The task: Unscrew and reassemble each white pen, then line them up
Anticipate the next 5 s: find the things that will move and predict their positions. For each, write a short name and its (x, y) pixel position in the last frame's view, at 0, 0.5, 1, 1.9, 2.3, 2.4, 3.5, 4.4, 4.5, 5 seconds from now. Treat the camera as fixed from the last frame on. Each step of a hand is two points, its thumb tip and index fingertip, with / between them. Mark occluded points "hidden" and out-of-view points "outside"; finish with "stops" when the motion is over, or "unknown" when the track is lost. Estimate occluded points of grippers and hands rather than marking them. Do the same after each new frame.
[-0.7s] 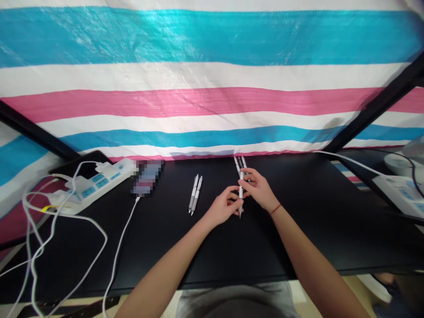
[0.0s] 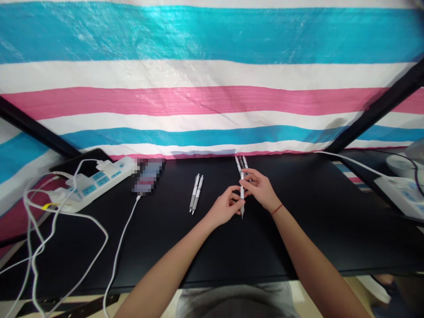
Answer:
white pen with gray grip: (242, 194) (242, 192) (243, 194) (243, 194) (223, 176) (223, 176) (252, 169) stops
white pen with gray grip: (197, 194) (197, 194) (197, 194) (197, 194) (197, 194) (197, 194) (202, 186) (236, 185) stops
left hand: (245, 201)/(242, 190) (245, 200)/(243, 189) (245, 202)/(244, 190) (245, 202)/(243, 189) (233, 187)/(230, 182) (231, 186)/(228, 182) (205, 188)/(201, 191) (229, 190)/(230, 185) (228, 187)/(229, 185) (227, 187)/(230, 185)
right hand: (241, 182)/(241, 171) (242, 180)/(243, 170) (242, 181)/(243, 171) (242, 181)/(244, 171) (233, 191)/(232, 186) (231, 193)/(230, 190) (256, 172)/(255, 178) (247, 174)/(252, 186) (247, 173)/(253, 186) (247, 175)/(250, 183)

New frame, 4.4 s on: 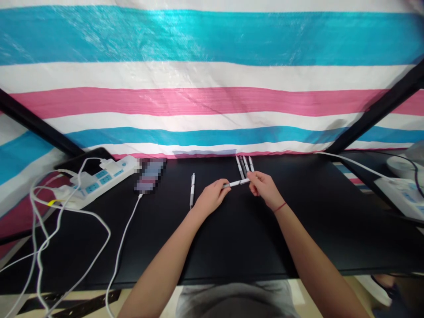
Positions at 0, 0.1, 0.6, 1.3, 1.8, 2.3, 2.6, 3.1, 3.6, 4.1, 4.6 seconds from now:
white pen with gray grip: (237, 183) (237, 182) (236, 182) (235, 181) (235, 175) (233, 176) (234, 178) (232, 176) (233, 176) (233, 177) (238, 173)
left hand: (230, 189)/(231, 184) (229, 187)/(230, 184) (228, 186)/(231, 185) (226, 185)/(229, 185) (222, 181)/(222, 173) (219, 178)/(220, 173) (220, 178)/(221, 175) (219, 178)/(220, 175) (218, 178)/(219, 174) (219, 178)/(220, 175) (216, 176)/(217, 173)
right hand: (248, 173)/(253, 185) (247, 173)/(254, 186) (248, 175)/(250, 183) (248, 178)/(244, 178) (250, 174)/(246, 172) (251, 175)/(248, 170) (252, 172)/(250, 180) (250, 175)/(250, 175) (250, 174)/(248, 173) (251, 171)/(250, 181) (254, 172)/(254, 169)

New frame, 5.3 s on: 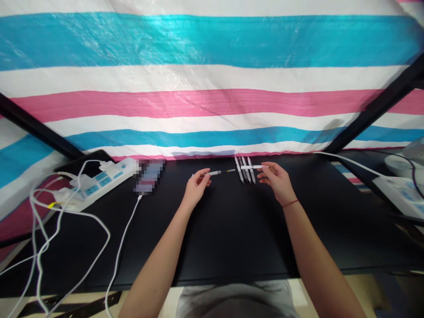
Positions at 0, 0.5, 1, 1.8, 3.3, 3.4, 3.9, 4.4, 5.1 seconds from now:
white pen with gray grip: (244, 168) (241, 170) (241, 171) (233, 176) (231, 175) (231, 176) (232, 176) (234, 175) (243, 185)
left hand: (210, 175)/(210, 170) (211, 175)/(211, 171) (212, 175)/(212, 172) (218, 179)/(218, 177) (216, 178)/(216, 176) (216, 178)/(216, 176) (216, 179)/(216, 176) (220, 181)/(221, 177) (243, 199)/(240, 185)
right hand: (263, 167)/(262, 165) (259, 168)/(258, 167) (259, 168)/(259, 166) (251, 172)/(251, 175) (252, 173)/(251, 175) (253, 171)/(252, 177) (252, 173)/(254, 178) (254, 167)/(254, 171) (243, 177)/(247, 167)

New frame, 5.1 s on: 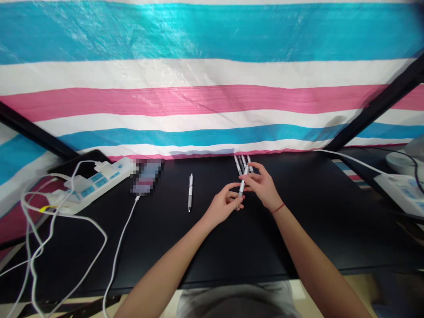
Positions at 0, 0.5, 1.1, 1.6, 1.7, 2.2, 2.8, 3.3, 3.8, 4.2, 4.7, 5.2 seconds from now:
white pen with gray grip: (242, 185) (240, 190) (241, 191) (241, 190) (240, 190) (240, 191) (241, 191) (237, 187) (240, 165) (255, 167) stops
white pen with gray grip: (190, 193) (190, 193) (190, 193) (190, 193) (190, 193) (190, 193) (190, 193) (190, 193) (190, 193) (191, 192) (198, 184) (226, 189)
left hand: (243, 199)/(240, 185) (242, 197)/(239, 186) (243, 197)/(240, 186) (243, 197)/(240, 186) (243, 197)/(240, 186) (243, 197)/(240, 186) (243, 197)/(241, 188) (240, 193)/(238, 183) (224, 181)/(222, 174) (195, 180)/(191, 180) (199, 187)/(198, 185) (224, 191)/(227, 188)
right hand: (243, 177)/(247, 167) (240, 180)/(241, 170) (241, 182)/(243, 170) (241, 182)/(244, 169) (241, 181)/(243, 169) (240, 182)/(242, 169) (240, 181)/(243, 170) (240, 179)/(242, 165) (244, 177)/(243, 176) (259, 175)/(259, 179) (258, 175)/(257, 175) (236, 184)/(236, 188)

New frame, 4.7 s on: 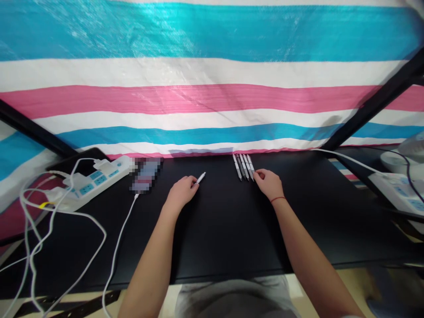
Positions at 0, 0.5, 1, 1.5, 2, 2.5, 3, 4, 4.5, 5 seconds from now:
white pen with gray grip: (197, 182) (224, 186) (226, 181) (228, 177) (229, 175) (228, 175) (228, 175) (229, 174) (233, 172) (241, 166)
left hand: (198, 185)/(197, 183) (222, 189)/(225, 186) (219, 185)/(219, 186) (219, 184)/(220, 175) (214, 179)/(216, 175) (215, 178)/(216, 174) (214, 178)/(215, 174) (215, 178)/(216, 175) (212, 176)/(213, 173) (207, 174)/(208, 170)
right hand: (256, 173)/(255, 174) (234, 182)/(234, 186) (240, 178)/(240, 183) (244, 172)/(244, 177) (248, 170)/(246, 174) (247, 171)/(248, 177) (244, 176)/(245, 171) (244, 175)/(243, 173) (251, 169)/(251, 167) (258, 167)/(259, 164)

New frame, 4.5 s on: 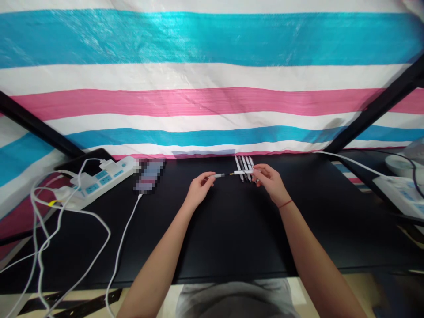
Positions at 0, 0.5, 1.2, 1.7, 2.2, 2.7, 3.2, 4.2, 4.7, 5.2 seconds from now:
white pen with gray grip: (235, 173) (243, 168) (240, 169) (233, 176) (233, 178) (231, 176) (231, 176) (231, 177) (238, 178) (240, 189)
left hand: (214, 177)/(216, 175) (210, 175)/(210, 171) (212, 176)/(212, 173) (218, 180)/(218, 177) (218, 180)/(218, 177) (216, 178)/(216, 176) (216, 178)/(216, 176) (216, 179)/(217, 177) (228, 186)/(228, 184) (241, 197)/(241, 190)
right hand: (254, 171)/(253, 168) (260, 168)/(261, 166) (258, 169)/(258, 166) (250, 174)/(249, 170) (250, 172)/(252, 184) (253, 171)/(252, 177) (253, 173)/(251, 172) (251, 173)/(252, 180) (255, 168)/(254, 166) (242, 176)/(244, 170)

